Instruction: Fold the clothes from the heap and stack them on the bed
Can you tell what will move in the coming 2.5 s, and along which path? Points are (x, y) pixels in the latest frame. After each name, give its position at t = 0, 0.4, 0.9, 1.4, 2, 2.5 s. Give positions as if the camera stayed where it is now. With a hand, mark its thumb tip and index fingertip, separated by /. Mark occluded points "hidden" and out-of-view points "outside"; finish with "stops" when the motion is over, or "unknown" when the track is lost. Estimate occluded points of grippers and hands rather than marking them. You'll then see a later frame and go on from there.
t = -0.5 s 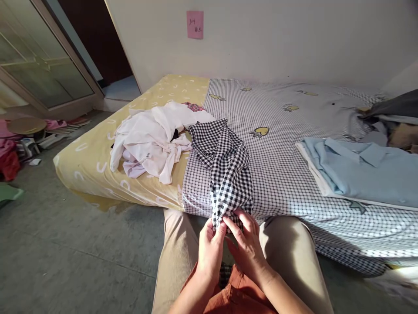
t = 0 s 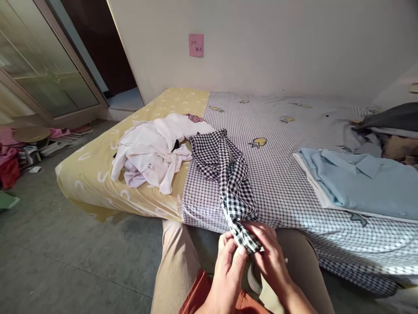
black-and-white checkered pants: (230, 179) (227, 182) (232, 202) (237, 208) (232, 204) (233, 203)
left hand: (241, 244)/(248, 242) (212, 229)/(205, 215) (237, 251)/(244, 238) (211, 187)/(213, 175) (208, 160)/(215, 147) (208, 163)/(214, 162)
right hand: (254, 238)/(243, 224) (259, 246)/(246, 238) unknown

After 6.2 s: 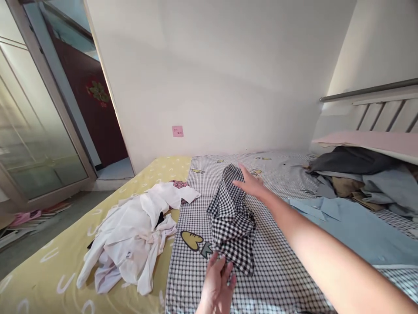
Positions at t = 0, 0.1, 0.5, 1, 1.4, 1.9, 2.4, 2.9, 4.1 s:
black-and-white checkered pants: (231, 218) (230, 220) (230, 220) (231, 210) (228, 232) (226, 232) (229, 231) stops
left hand: (221, 259)/(214, 251) (219, 263)/(215, 259) (188, 252)/(192, 247) stops

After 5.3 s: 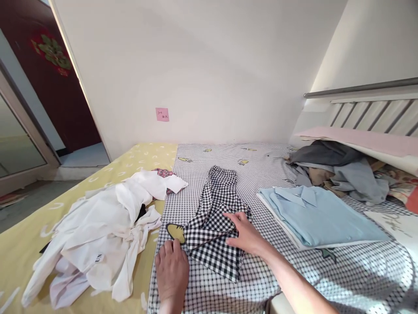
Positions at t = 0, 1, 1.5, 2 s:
black-and-white checkered pants: (216, 220) (217, 222) (214, 257) (207, 264)
right hand: (230, 239)/(224, 215) (237, 216)/(233, 212) outside outside

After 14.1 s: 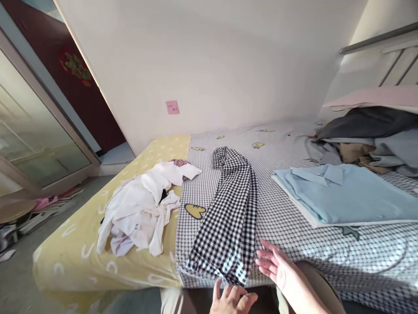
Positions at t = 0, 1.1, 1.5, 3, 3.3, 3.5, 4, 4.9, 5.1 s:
black-and-white checkered pants: (229, 214) (233, 217) (233, 213) hidden hidden hidden (234, 216) (229, 200) (230, 200)
left hand: (247, 296)/(252, 290) (189, 260)/(189, 269) (197, 257)/(192, 259) unknown
right hand: (270, 245)/(261, 243) (251, 287)/(239, 277) (257, 257)/(236, 265) unknown

